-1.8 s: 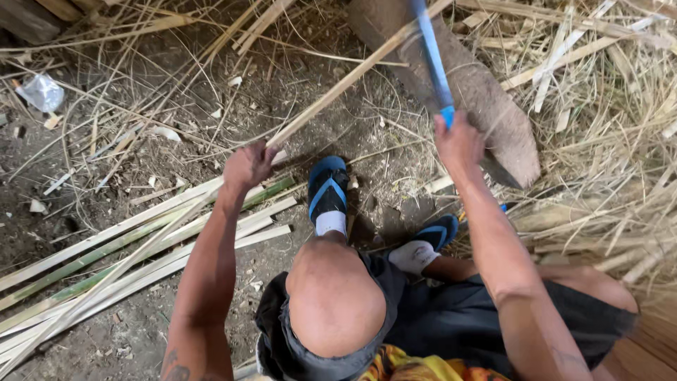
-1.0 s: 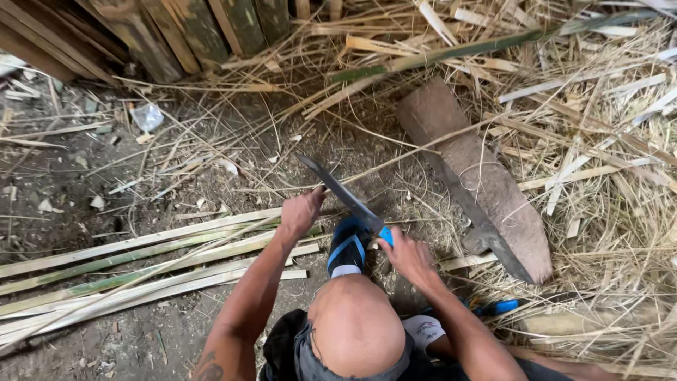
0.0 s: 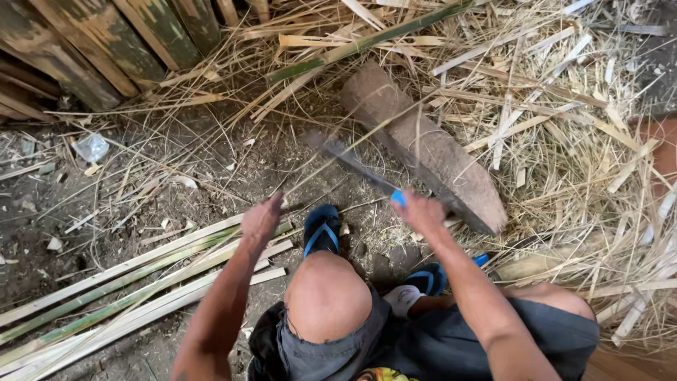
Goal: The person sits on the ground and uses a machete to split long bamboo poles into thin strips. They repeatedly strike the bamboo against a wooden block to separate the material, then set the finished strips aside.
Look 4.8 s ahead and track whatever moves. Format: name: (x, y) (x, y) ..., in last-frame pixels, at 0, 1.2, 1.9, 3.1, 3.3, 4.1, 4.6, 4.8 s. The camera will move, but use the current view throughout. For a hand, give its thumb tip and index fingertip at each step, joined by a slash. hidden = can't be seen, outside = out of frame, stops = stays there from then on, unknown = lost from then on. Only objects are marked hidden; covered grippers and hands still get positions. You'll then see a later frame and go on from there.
machete with blue handle: (360, 169) (465, 165) (436, 193) (397, 137) (384, 132) (421, 153) (439, 182) (445, 187)
thin pale bamboo strip: (254, 217) (280, 219) (230, 245) hidden hidden hidden hidden hidden
green-backed bamboo strip: (376, 38) (376, 38) (376, 38) (376, 38) (376, 38) (431, 51) (446, 129) (418, 163)
left hand: (280, 202)/(278, 197) (317, 203)/(316, 191) (267, 237)/(267, 223) (270, 168)/(269, 157) (280, 111)/(276, 102) (322, 121)/(319, 108) (350, 170)/(349, 154) (330, 197)/(336, 193)
right hand: (397, 202)/(413, 197) (447, 212)/(457, 216) (433, 213)/(421, 230) (385, 189)/(384, 201) (374, 175)/(371, 188) (398, 188)/(389, 199) (413, 206)/(411, 215) (418, 212)/(416, 218)

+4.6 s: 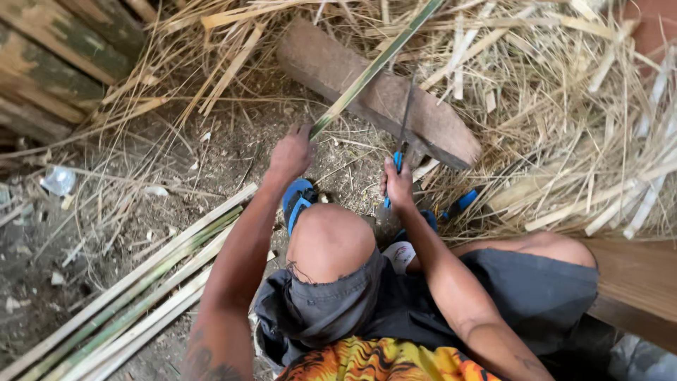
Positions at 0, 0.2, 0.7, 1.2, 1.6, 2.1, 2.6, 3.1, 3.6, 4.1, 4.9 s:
machete with blue handle: (404, 127) (412, 129) (346, 132) (345, 126) (360, 107) (360, 108) (322, 171) (404, 99) (410, 81) (313, 171) (366, 119)
green-backed bamboo strip: (372, 70) (352, 113) (346, 117) (331, 131) (321, 138) (315, 144) (306, 160) (311, 163) (305, 166) (309, 162) (295, 178)
left hand: (312, 146)/(306, 130) (303, 179)/(309, 173) (327, 155)/(307, 149) (308, 176)/(288, 177) (304, 178)/(283, 164) (294, 183)/(276, 176) (272, 208)/(261, 199) (260, 224)/(247, 223) (256, 225)/(245, 223) (290, 192)/(277, 187) (264, 217)/(257, 214)
right hand: (387, 159)/(388, 169) (393, 163)/(395, 170) (375, 175)/(387, 173) (375, 170)/(392, 164) (388, 146)/(403, 147) (386, 150)/(400, 154) (373, 181)/(387, 170) (414, 144)/(429, 140) (427, 133)/(439, 112) (364, 185)/(378, 176) (391, 159)/(410, 157)

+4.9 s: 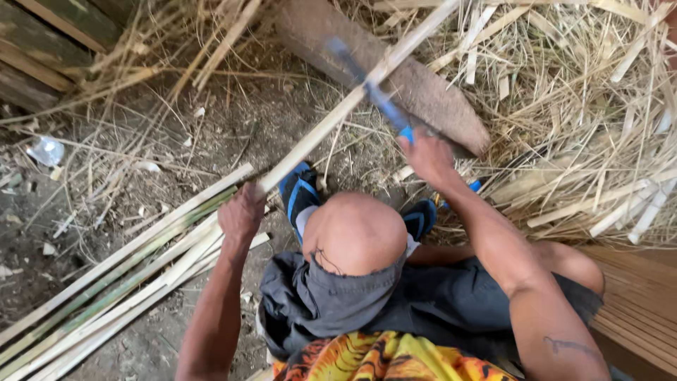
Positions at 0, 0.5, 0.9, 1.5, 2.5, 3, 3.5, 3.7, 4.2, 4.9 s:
machete with blue handle: (373, 93) (387, 78) (413, 75) (400, 82) (401, 68) (393, 95) (430, 73) (355, 112) (397, 80) (380, 99)
green-backed bamboo strip: (296, 155) (297, 148) (296, 154) (300, 152) (293, 147) (286, 155) (283, 161) (285, 161) (286, 162) (278, 176)
left hand: (263, 195)/(256, 191) (292, 171)/(275, 156) (273, 183)/(259, 169) (291, 174)/(274, 165) (278, 169)/(264, 163) (260, 188)/(247, 181) (250, 193)/(242, 191) (273, 182)/(263, 177) (286, 173)/(273, 170) (273, 187)/(263, 188)
right hand: (399, 138)/(418, 136) (408, 127)/(424, 131) (431, 116)/(446, 120) (424, 125)/(441, 124) (417, 134)/(432, 123) (413, 142)/(435, 131) (444, 113)/(460, 113) (395, 162)/(410, 148) (413, 135)/(432, 132) (410, 147)/(428, 124)

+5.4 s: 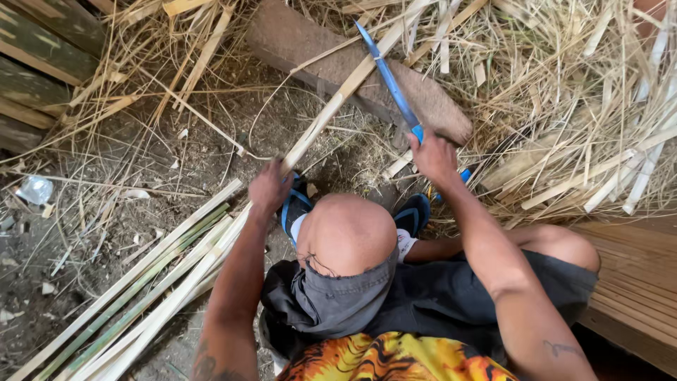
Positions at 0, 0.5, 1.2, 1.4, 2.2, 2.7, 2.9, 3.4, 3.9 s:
machete with blue handle: (390, 83) (381, 92) (391, 80) (337, 133) (344, 111) (370, 118) (441, 54) (457, 52) (369, 95)
green-backed bamboo strip: (275, 175) (272, 188) (266, 190) (267, 195) (269, 189) (275, 181) (271, 182) (293, 153) (322, 139)
left hand: (293, 173)/(280, 158) (271, 202)/(258, 191) (273, 191)/(261, 184) (269, 198)/(258, 198) (250, 224)/(239, 216) (237, 236)/(227, 229) (228, 248)/(216, 241) (253, 230)/(235, 221) (303, 156)/(301, 171)
right hand: (410, 136)/(425, 139) (411, 137)/(429, 133) (406, 130)/(418, 133) (376, 166)/(391, 157) (381, 151)/(397, 146) (420, 141)/(440, 134) (457, 113)/(475, 114) (458, 107)/(469, 115) (398, 140)/(413, 128)

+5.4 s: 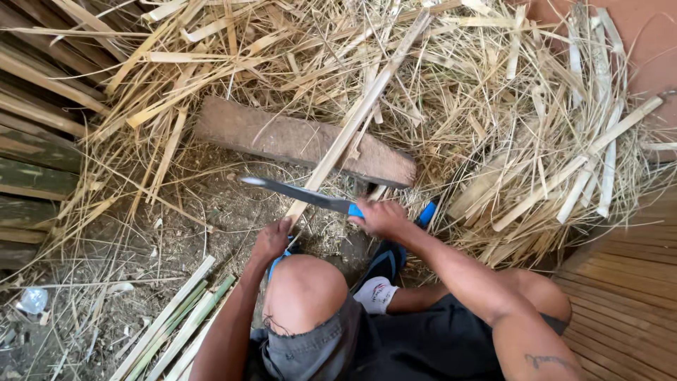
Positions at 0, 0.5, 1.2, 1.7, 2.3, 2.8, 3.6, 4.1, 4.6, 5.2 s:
machete with blue handle: (307, 197) (330, 156) (353, 137) (340, 142) (334, 147) (288, 189) (345, 143) (332, 157) (338, 149) (428, 127)
green-backed bamboo strip: (307, 193) (295, 208) (274, 236) (284, 228) (277, 233) (272, 248) (277, 249) (269, 253) (260, 256) (251, 257)
left hand: (285, 219)/(286, 226) (272, 231)/(275, 236) (238, 278)/(242, 291) (279, 229)/(282, 238) (281, 232)/(281, 243) (288, 230)/(285, 239) (288, 233)/(284, 239) (281, 242)/(276, 252) (268, 253)/(261, 267) (236, 280)/(232, 298)
right hand: (353, 212)/(366, 202) (357, 191)/(367, 180) (382, 173)/(395, 175) (365, 186)/(379, 188) (355, 192)/(372, 189) (325, 223)/(340, 213) (360, 190)/(378, 184) (358, 195)/(371, 192) (365, 191)/(378, 190) (427, 147)/(438, 153)

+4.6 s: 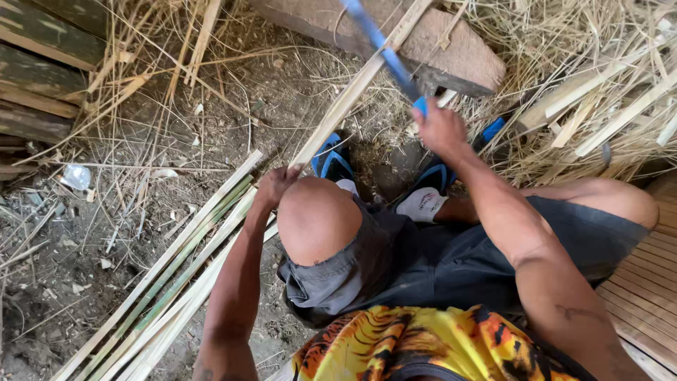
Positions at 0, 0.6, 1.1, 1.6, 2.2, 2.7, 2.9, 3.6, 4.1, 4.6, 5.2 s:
machete with blue handle: (387, 55) (508, 31) (410, 70) (454, 90) (364, 86) (371, 89) (393, 57) (547, 23) (389, 74) (446, 49) (350, 110)
green-backed bamboo strip: (291, 171) (281, 172) (246, 141) (291, 142) (318, 149) (301, 164) (297, 166) (286, 172) (307, 167) (293, 176) (300, 153)
left hand: (299, 168)/(291, 182) (266, 193)/(262, 209) (260, 132)/(248, 126) (301, 147)/(286, 124) (332, 139)/(328, 137) (316, 148)/(311, 145) (308, 162)/(304, 156) (287, 179)/(284, 171) (320, 156)/(320, 161) (302, 181)/(299, 188) (314, 141)/(310, 134)
right hand: (412, 110)/(426, 111) (500, 58)/(511, 69) (422, 117)/(420, 131) (440, 117)/(440, 122) (398, 136)/(416, 128) (417, 128)/(435, 121) (426, 107)/(444, 106) (541, 50)/(538, 68) (419, 128)/(439, 126) (470, 91)/(490, 89) (399, 147)/(416, 137)

